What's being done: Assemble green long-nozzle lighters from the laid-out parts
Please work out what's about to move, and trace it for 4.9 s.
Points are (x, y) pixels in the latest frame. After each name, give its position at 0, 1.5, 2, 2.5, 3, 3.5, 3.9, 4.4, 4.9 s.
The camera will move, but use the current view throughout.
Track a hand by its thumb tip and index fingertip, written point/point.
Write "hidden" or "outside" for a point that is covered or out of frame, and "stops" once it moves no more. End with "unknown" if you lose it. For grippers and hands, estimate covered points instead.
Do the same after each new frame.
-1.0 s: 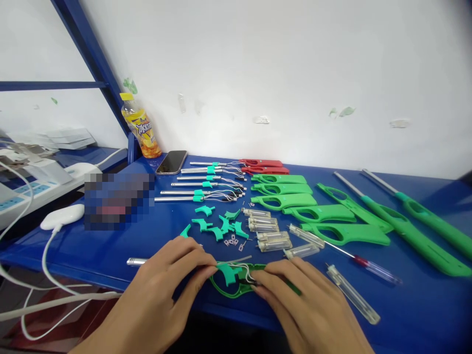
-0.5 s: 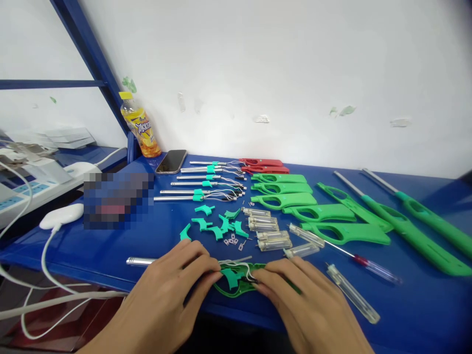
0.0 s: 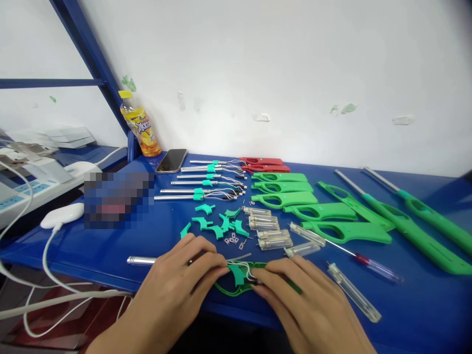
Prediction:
left hand: (223, 261)/(228, 272) (228, 279)/(239, 271) (228, 281)/(239, 272) (227, 281)/(239, 273) (195, 261)/(216, 253) (186, 266)/(206, 266) (193, 272)/(210, 268) (194, 247)/(212, 231) (212, 210)/(222, 214)
right hand: (265, 285)/(252, 278) (268, 287)/(254, 283) (267, 285)/(254, 280) (265, 287)/(253, 278) (262, 289)/(253, 276) (262, 291)/(253, 277) (263, 289)/(253, 276) (268, 261)/(256, 237) (284, 214)/(274, 187)

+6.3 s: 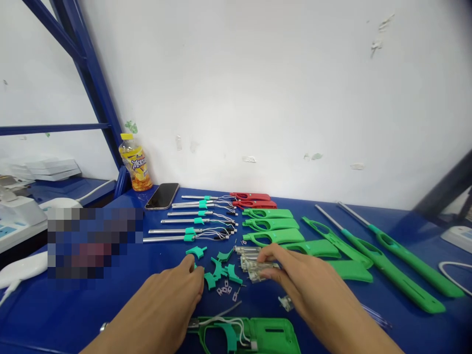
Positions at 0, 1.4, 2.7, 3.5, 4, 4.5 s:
clear gas tank: (260, 267) (265, 272) (268, 286) (276, 292) (273, 264) (272, 281)
small metal clip: hidden (241, 258) (238, 269) hidden hidden hidden
left hand: (177, 297)/(201, 295) (233, 251)/(245, 258) (223, 259)/(218, 298) (232, 266)/(225, 305) (220, 292)/(223, 303) (232, 302)/(223, 316)
right hand: (265, 266)/(260, 265) (256, 273)/(243, 262) (258, 291)/(242, 269) (268, 296)/(251, 287) (271, 277)/(257, 264) (259, 285)/(261, 299)

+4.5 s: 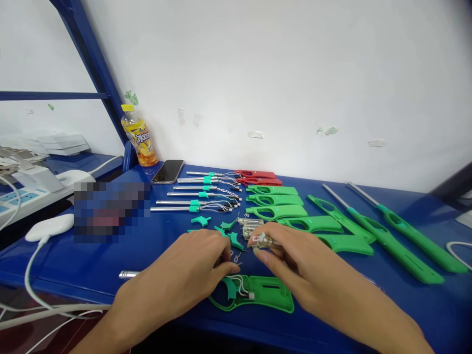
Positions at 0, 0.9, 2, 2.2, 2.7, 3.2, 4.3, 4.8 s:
clear gas tank: (270, 245) (268, 257) (265, 260) (265, 260) (265, 260) (266, 261) (265, 268) (265, 269)
left hand: (232, 264)/(224, 274) (231, 251)/(237, 261) (235, 251)/(238, 264) (235, 252)/(238, 264) (232, 252)/(237, 265) (231, 252)/(238, 262) (229, 260)/(235, 274) (230, 258)/(235, 274)
right hand: (257, 249)/(258, 260) (252, 260)/(246, 256) (250, 263)/(244, 262) (251, 262)/(249, 267) (250, 263)/(253, 271) (252, 265)/(249, 266) (255, 271)/(258, 274) (257, 270)/(258, 276)

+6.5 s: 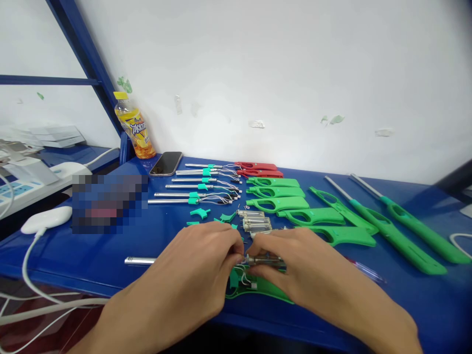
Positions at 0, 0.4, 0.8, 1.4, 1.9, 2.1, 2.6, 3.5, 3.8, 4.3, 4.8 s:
clear gas tank: (265, 262) (267, 255) (273, 261) (275, 272) (273, 273) (272, 272) (272, 264) (266, 255) (264, 252) (265, 251) (271, 260)
left hand: (232, 251)/(238, 265) (222, 244)/(233, 253) (192, 263)/(205, 260) (186, 261)/(203, 274) (190, 266)/(207, 275) (207, 262)/(217, 269) (209, 263)/(232, 265) (212, 259)/(227, 269) (211, 259)/(227, 268) (211, 265)/(232, 257) (212, 263)/(229, 269)
right hand: (256, 267)/(253, 270) (250, 261)/(249, 259) (254, 267)/(251, 266) (259, 280)/(257, 277) (257, 281)/(260, 277) (256, 283)/(260, 278) (251, 271)/(256, 270) (247, 253)/(250, 252) (248, 251)/(250, 249) (248, 251)/(251, 249) (259, 266)/(258, 264)

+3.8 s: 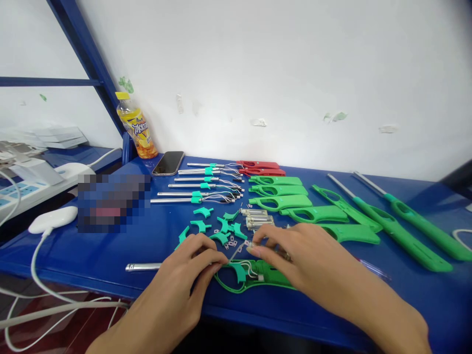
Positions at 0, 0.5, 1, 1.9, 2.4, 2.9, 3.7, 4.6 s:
clear gas tank: (268, 250) (269, 248) (275, 257) (274, 266) (274, 266) (268, 268) (266, 267) (280, 270)
left hand: (216, 257)/(231, 265) (216, 262)/(236, 255) (216, 261)/(233, 266) (224, 271)/(235, 269) (224, 268)/(234, 266) (223, 270)/(242, 259) (243, 284)/(259, 270) (238, 281)/(256, 268)
right hand: (253, 249)/(253, 247) (252, 249)/(255, 247) (263, 263)/(262, 261) (276, 262)/(267, 276) (273, 264)/(267, 275) (260, 272)/(257, 249) (276, 258)/(268, 273) (408, 240)/(392, 227)

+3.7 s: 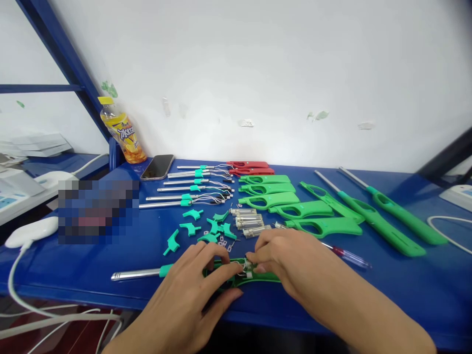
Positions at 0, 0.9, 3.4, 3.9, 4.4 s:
open green lighter body with nozzle: (242, 271) (241, 270) (253, 286) (253, 286) (232, 288)
clear gas tank: (256, 265) (269, 267) (269, 267) hidden hidden
green lighter cover shell: (332, 202) (332, 202) hidden (256, 272) (248, 269)
right hand: (265, 255)/(258, 271) (386, 229)/(373, 218) unknown

